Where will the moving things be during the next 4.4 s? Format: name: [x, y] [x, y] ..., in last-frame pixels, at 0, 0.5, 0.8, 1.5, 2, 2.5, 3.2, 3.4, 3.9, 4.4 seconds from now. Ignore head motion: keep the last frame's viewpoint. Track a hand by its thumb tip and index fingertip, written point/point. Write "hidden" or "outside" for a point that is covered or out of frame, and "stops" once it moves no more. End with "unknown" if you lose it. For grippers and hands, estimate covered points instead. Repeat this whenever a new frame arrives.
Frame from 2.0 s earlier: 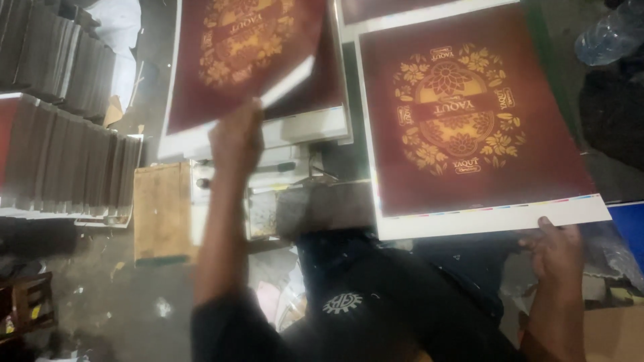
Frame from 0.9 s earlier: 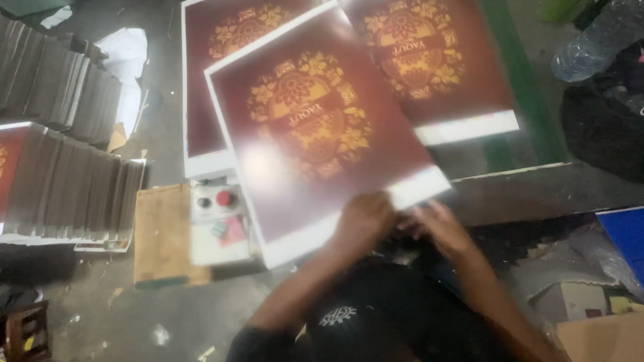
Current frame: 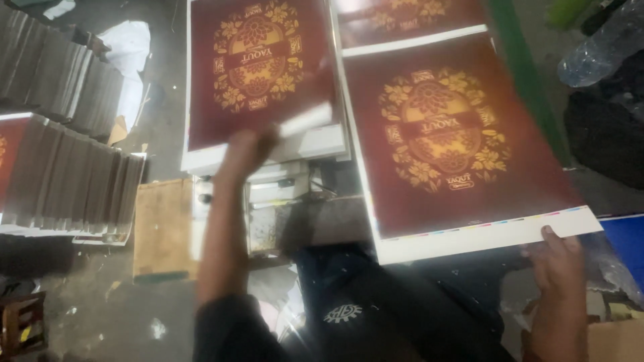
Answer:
red and gold printed sheet: [443, 129] [434, 122] [424, 93] [400, 37] [400, 37] [400, 37] hidden hidden hidden hidden
red and gold printed sheet: [258, 57] [270, 82] [266, 88] [322, 131] [423, 125] [443, 132] [418, 73] stops
red and gold printed sheet: hidden hidden hidden [247, 55] [247, 55] [252, 60] [278, 91] [299, 109] [353, 120] [435, 132]
left hand: [277, 140]/[275, 127] [290, 167]/[289, 158] [292, 167]/[294, 159] [393, 216]/[391, 210] [298, 160]/[284, 131] [264, 130]/[268, 133] [317, 184]/[316, 174] [357, 204]/[356, 200] [351, 177]/[348, 174] [293, 156]/[282, 131]
right hand: [545, 227]/[544, 217] [533, 218]/[531, 213] [511, 177]/[510, 170] [435, 200]/[429, 194] [536, 214]/[537, 200] [542, 225]/[544, 216] [498, 177]/[499, 169] [461, 199]/[461, 187] [465, 200]/[463, 196] [548, 226]/[548, 216]

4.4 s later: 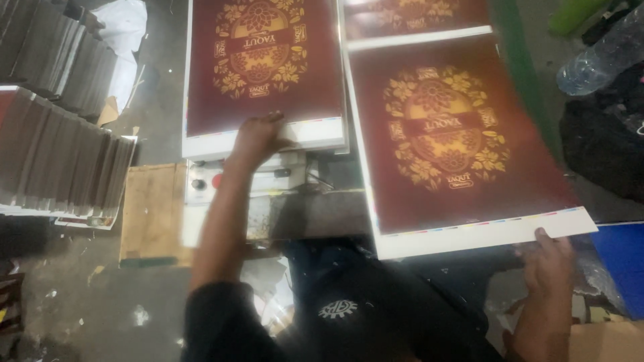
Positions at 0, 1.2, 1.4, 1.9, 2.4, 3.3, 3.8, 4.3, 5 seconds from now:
red and gold printed sheet: [441, 128] [432, 53] [432, 53] [432, 53] [432, 53] hidden hidden hidden hidden
red and gold printed sheet: [260, 44] [247, 31] [279, 38] [350, 102] [440, 110] [425, 72] [434, 17] stops
red and gold printed sheet: hidden hidden [192, 79] [192, 79] [254, 34] [256, 42] [265, 45] [360, 85] [440, 114]
red and gold printed sheet: hidden hidden hidden hidden hidden hidden hidden [240, 43] [261, 50]
left hand: [293, 145]/[283, 118] [249, 101]/[254, 96] [315, 146]/[323, 134] [340, 162]/[346, 159] [288, 144]/[277, 132] [263, 119]/[264, 121] [278, 116]/[283, 113] [353, 167]/[356, 161] [282, 147]/[280, 138]
right hand: [539, 230]/[539, 221] [489, 195]/[494, 183] [445, 198]/[444, 186] [447, 194]/[445, 194] [532, 223]/[533, 213] [496, 161]/[494, 157] [458, 193]/[459, 181] [442, 185]/[435, 188] [522, 215]/[523, 209]

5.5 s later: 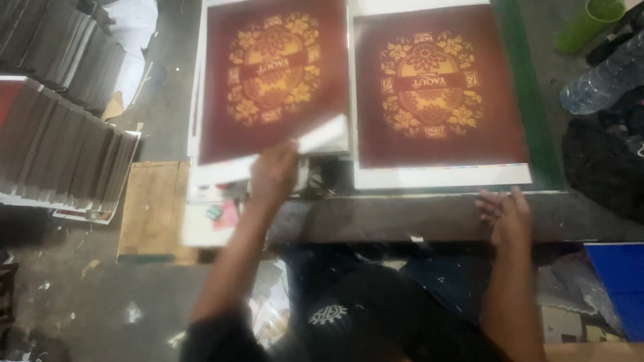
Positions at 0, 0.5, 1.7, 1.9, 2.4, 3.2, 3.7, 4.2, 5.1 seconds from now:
red and gold printed sheet: [274, 70] [327, 108] [429, 130] [427, 112] [415, 30] [415, 30] [415, 30] hidden hidden
red and gold printed sheet: hidden [250, 28] [270, 58] [278, 74] [307, 103] [425, 127] [435, 142] [424, 107] [419, 49]
red and gold printed sheet: hidden hidden hidden [201, 87] [201, 87] [201, 87] [262, 54] [280, 78] [384, 119]
left hand: [296, 157]/[297, 148] [393, 213]/[389, 197] [286, 138]/[284, 139] [306, 159]/[303, 156] [364, 210]/[367, 201] [305, 153]/[287, 120] [275, 130]/[275, 131] [311, 160]/[309, 157] [342, 168]/[340, 161]
right hand: [500, 192]/[505, 186] [422, 200]/[417, 198] [518, 227]/[522, 216] [508, 199]/[513, 190] [446, 212]/[444, 201] [531, 232]/[532, 224] [533, 245]/[534, 237] [501, 198]/[500, 194] [484, 221]/[479, 214]

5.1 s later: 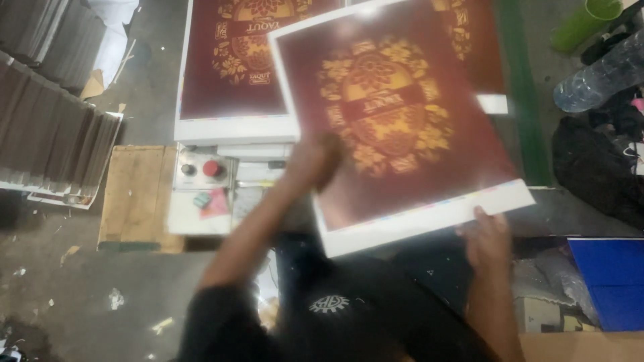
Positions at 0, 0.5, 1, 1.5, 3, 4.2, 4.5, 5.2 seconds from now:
red and gold printed sheet: [382, 106] [446, 131] [435, 129] [426, 82] [426, 82] hidden hidden hidden
red and gold printed sheet: [257, 30] [262, 33] [272, 54] [287, 67] [441, 133] [460, 40] stops
red and gold printed sheet: hidden hidden hidden [194, 66] [265, 30] [341, 106] [399, 111] [440, 130]
red and gold printed sheet: hidden hidden hidden hidden hidden [249, 37] [249, 37] [262, 26]
left hand: [335, 157]/[334, 150] [296, 134]/[289, 115] [297, 136]/[294, 137] [322, 165]/[323, 155] [285, 123]/[283, 126] [398, 208]/[396, 200] [321, 139]/[318, 134] [282, 118]/[282, 121]
right hand: [473, 212]/[469, 205] [527, 238]/[528, 229] [509, 232]/[510, 224] [490, 185]/[491, 180] [523, 237]/[524, 230] [434, 202]/[426, 198] [493, 214]/[491, 205] [521, 240]/[521, 233]

